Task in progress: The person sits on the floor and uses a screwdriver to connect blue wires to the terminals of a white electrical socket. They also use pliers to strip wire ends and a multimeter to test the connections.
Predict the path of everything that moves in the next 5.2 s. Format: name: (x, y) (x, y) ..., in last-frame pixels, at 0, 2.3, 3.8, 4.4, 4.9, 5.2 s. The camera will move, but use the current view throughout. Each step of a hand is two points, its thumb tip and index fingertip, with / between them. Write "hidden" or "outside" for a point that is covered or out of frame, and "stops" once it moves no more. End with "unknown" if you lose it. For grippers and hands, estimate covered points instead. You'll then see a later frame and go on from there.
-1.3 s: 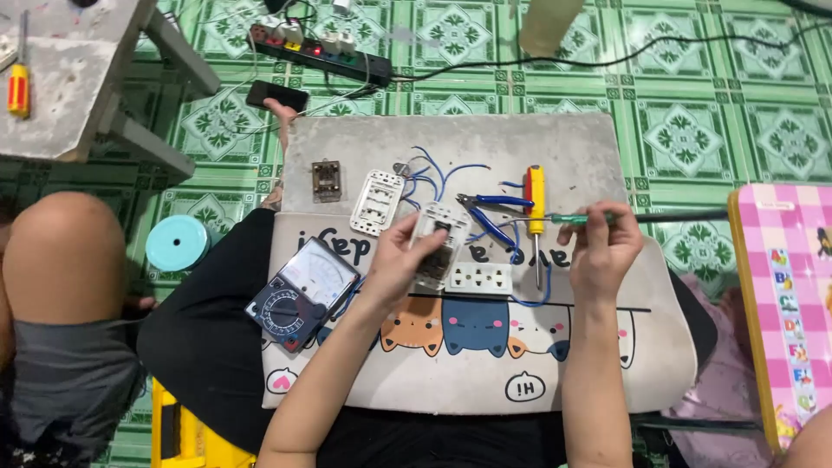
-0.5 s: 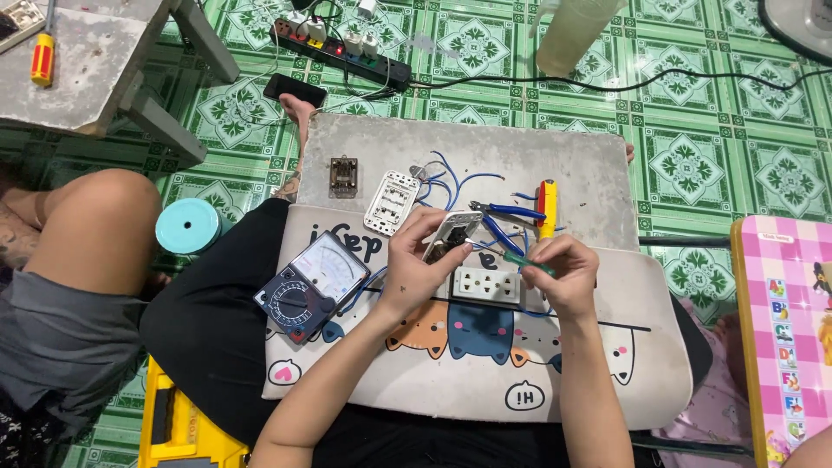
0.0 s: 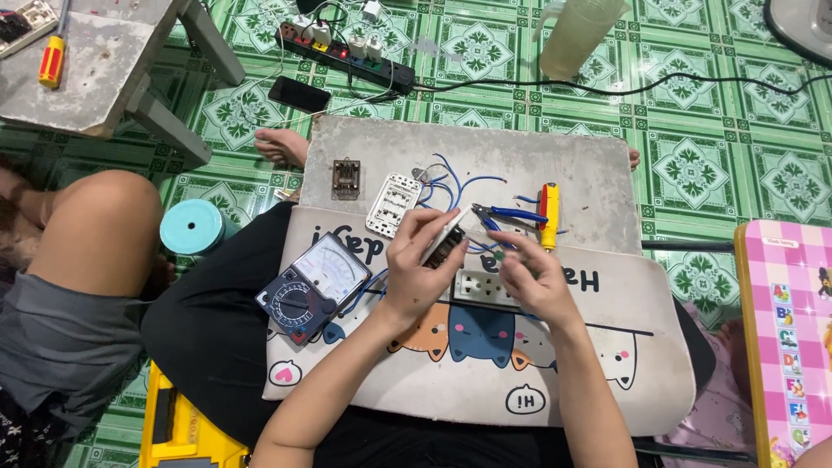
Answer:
white socket plate with brown and black modules: (446, 239) (429, 226) (439, 233) (434, 223) (475, 231) (475, 233)
small green tester screwdriver: (498, 255) (504, 241) (498, 238) (518, 245) (532, 232) (546, 235)
left hand: (462, 238)/(456, 208) (449, 233)/(427, 207) (454, 235)/(450, 207) (443, 222)/(435, 195) (476, 243)/(486, 227) (464, 236)/(480, 225)
right hand: (502, 263)/(488, 239) (522, 231)/(520, 203) (512, 232)/(519, 191) (522, 224)/(523, 196) (518, 226)/(524, 208) (536, 230)/(536, 208)

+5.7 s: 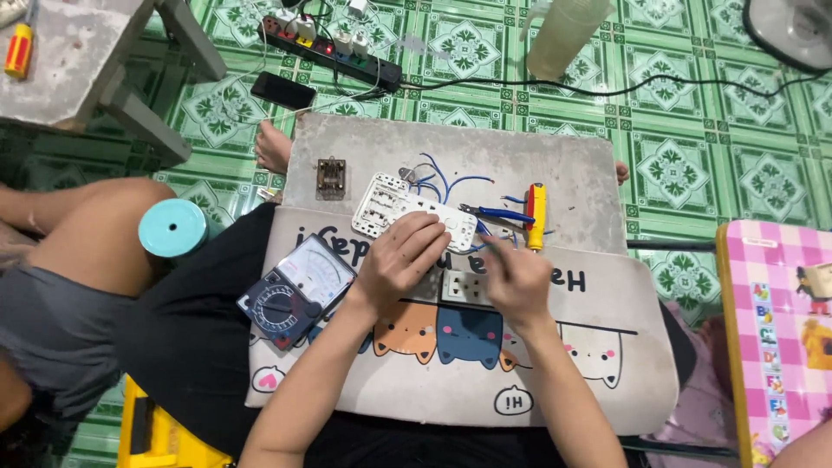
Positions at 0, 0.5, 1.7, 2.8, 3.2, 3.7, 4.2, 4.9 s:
white socket plate with brown and black modules: (439, 224) (442, 224) (441, 235) (473, 270) (473, 270) (474, 274) (471, 276) (468, 278)
small green tester screwdriver: hidden hidden (519, 248) (530, 230) stops
yellow and red screwdriver: (536, 221) (536, 221) (536, 221) (561, 223) (554, 238) (539, 257) (534, 253) (508, 260)
left hand: (445, 238)/(450, 236) (443, 241)/(449, 236) (440, 227)/(436, 211) (476, 274)/(479, 265) (476, 273)/(482, 266) (478, 277)/(484, 270) (484, 284)/(483, 268) (478, 282)/(482, 268)
right hand: (501, 250)/(492, 234) (501, 272)/(492, 269) (527, 237)/(543, 211) (527, 244)/(557, 209) (511, 259)/(560, 226) (496, 276)/(549, 246) (486, 268)/(494, 247) (481, 276)/(484, 261)

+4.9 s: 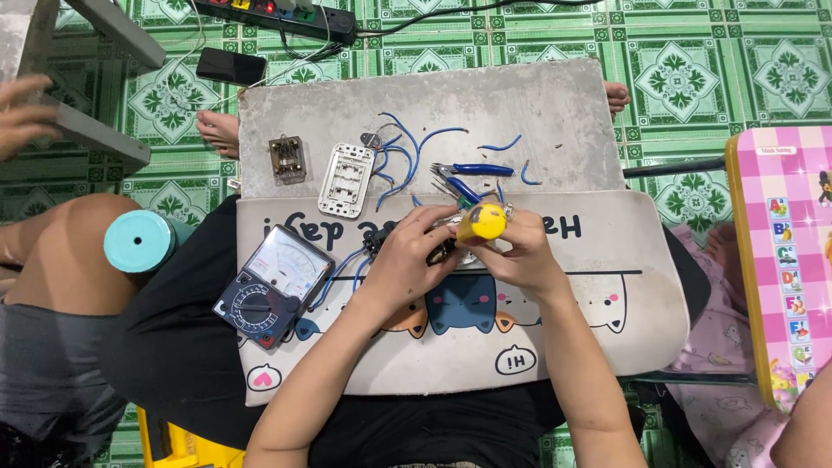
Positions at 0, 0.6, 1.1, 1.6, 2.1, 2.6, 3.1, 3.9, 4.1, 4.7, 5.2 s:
white socket plate with brown and black modules: (446, 247) (446, 246) (450, 247) (439, 248) (450, 248) (444, 268) (439, 268) (449, 254) (454, 250) (439, 229) (389, 191)
yellow and red screwdriver: (482, 224) (492, 234) (496, 180) (438, 208) (480, 152) stops
left hand: (457, 249)/(459, 234) (455, 248)/(461, 235) (459, 251)/(463, 227) (441, 228)/(418, 179) (457, 278)/(463, 227) (449, 291)/(443, 253) (446, 290)/(442, 256) (460, 281)/(452, 244) (465, 279)/(459, 238) (435, 238)/(439, 201) (366, 190)/(391, 160)
right hand: (456, 245)/(456, 229) (459, 243)/(460, 236) (474, 222)/(467, 212) (481, 211)/(470, 213) (510, 187)/(506, 173) (467, 227)/(453, 227) (448, 244)/(436, 241) (476, 203)/(470, 205) (510, 183)/(501, 180) (507, 178)/(499, 176) (470, 202)/(470, 208)

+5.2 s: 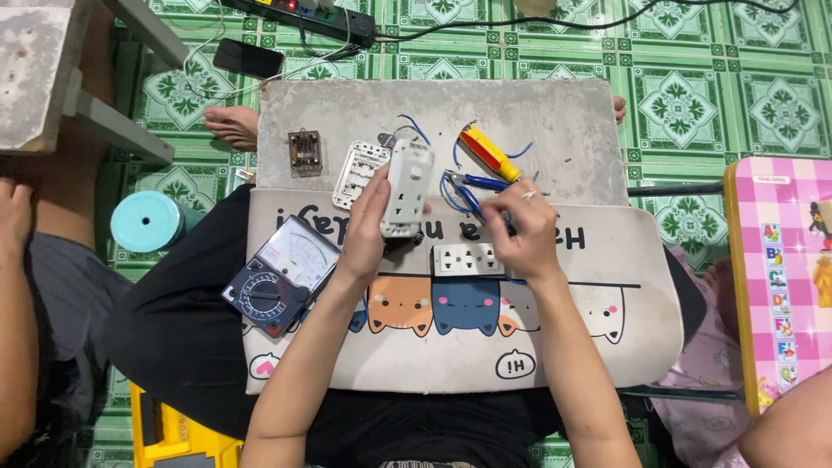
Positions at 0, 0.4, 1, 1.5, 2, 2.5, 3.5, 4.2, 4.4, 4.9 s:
white socket plate with brown and black modules: (407, 189) (434, 192) (464, 262) (462, 273) stops
white triple outlet block: (468, 260) (461, 260) (534, 245) (492, 350) (512, 292) stops
small black circuit breaker: (402, 244) (402, 244) (402, 244) (403, 236) (432, 232) (435, 232) (439, 227) (440, 232) (435, 236) (431, 237)
long blue wire: (551, 285) (551, 285) (551, 285) (551, 285) (576, 290) (574, 278) (458, 241) (459, 234) (456, 235) (485, 247)
left hand: (385, 187)/(409, 160) (439, 214)/(430, 164) (466, 286)/(476, 249) (409, 257)/(403, 225) (418, 252)/(436, 225) (425, 249)/(448, 222) (437, 244)/(450, 221) (447, 240)/(448, 230) (450, 240)/(446, 236) (450, 241)/(446, 239)
right hand: (482, 206)/(481, 211) (451, 278)/(454, 245) (514, 262)/(529, 217) (504, 368)/(470, 348) (528, 314)/(523, 305) (518, 293)/(517, 282) (457, 238)/(457, 238) (465, 239)/(459, 235) (463, 241)/(459, 236) (506, 191)/(505, 181)

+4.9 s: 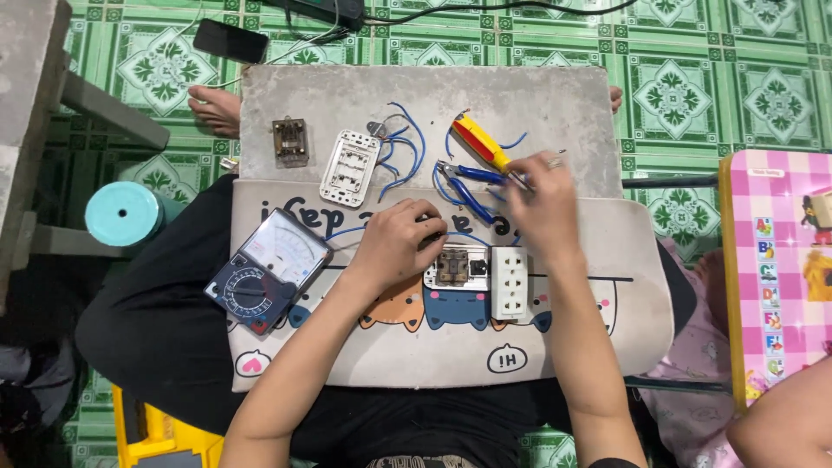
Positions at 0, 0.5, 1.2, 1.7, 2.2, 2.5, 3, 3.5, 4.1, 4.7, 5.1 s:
yellow and red screwdriver: (487, 147) (497, 135) (475, 198) (477, 223) (464, 223) (467, 203) (477, 202) (469, 205) (439, 206) (444, 232) (465, 205)
right hand: (505, 184)/(504, 174) (522, 184)/(516, 171) (456, 224)/(454, 223) (445, 233)/(448, 219) (435, 237)/(440, 230) (439, 231)/(440, 223) (440, 230)/(437, 218) (436, 235)/(446, 184) (446, 219)/(426, 172) (453, 208)/(431, 190) (435, 200)/(446, 173)

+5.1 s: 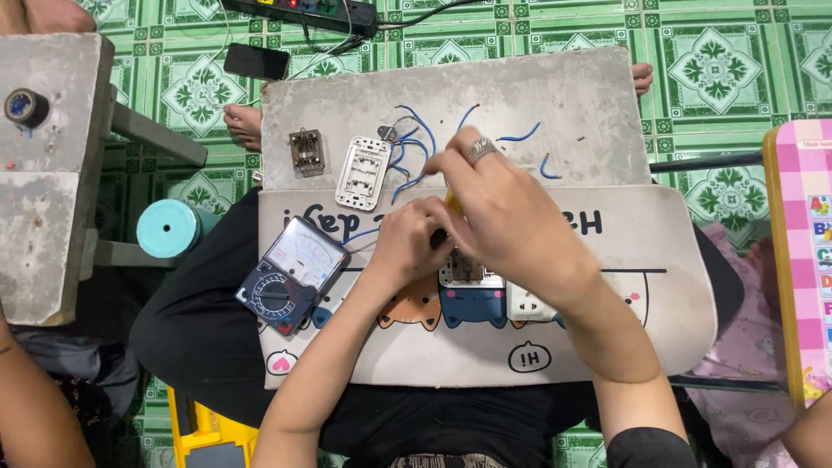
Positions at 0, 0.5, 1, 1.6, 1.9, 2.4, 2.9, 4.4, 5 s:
yellow and red screwdriver: (454, 200) (455, 209) (450, 210) (445, 212) (453, 216) (450, 194) (450, 193) (461, 192) (479, 192)
right hand: (428, 197)/(436, 170) (465, 238)/(398, 195) (436, 181)/(423, 151) (445, 159)/(398, 114) (418, 208)/(406, 129) (427, 199)/(399, 181) (431, 219)/(414, 192) (472, 217)/(428, 168) (456, 212)/(441, 198)

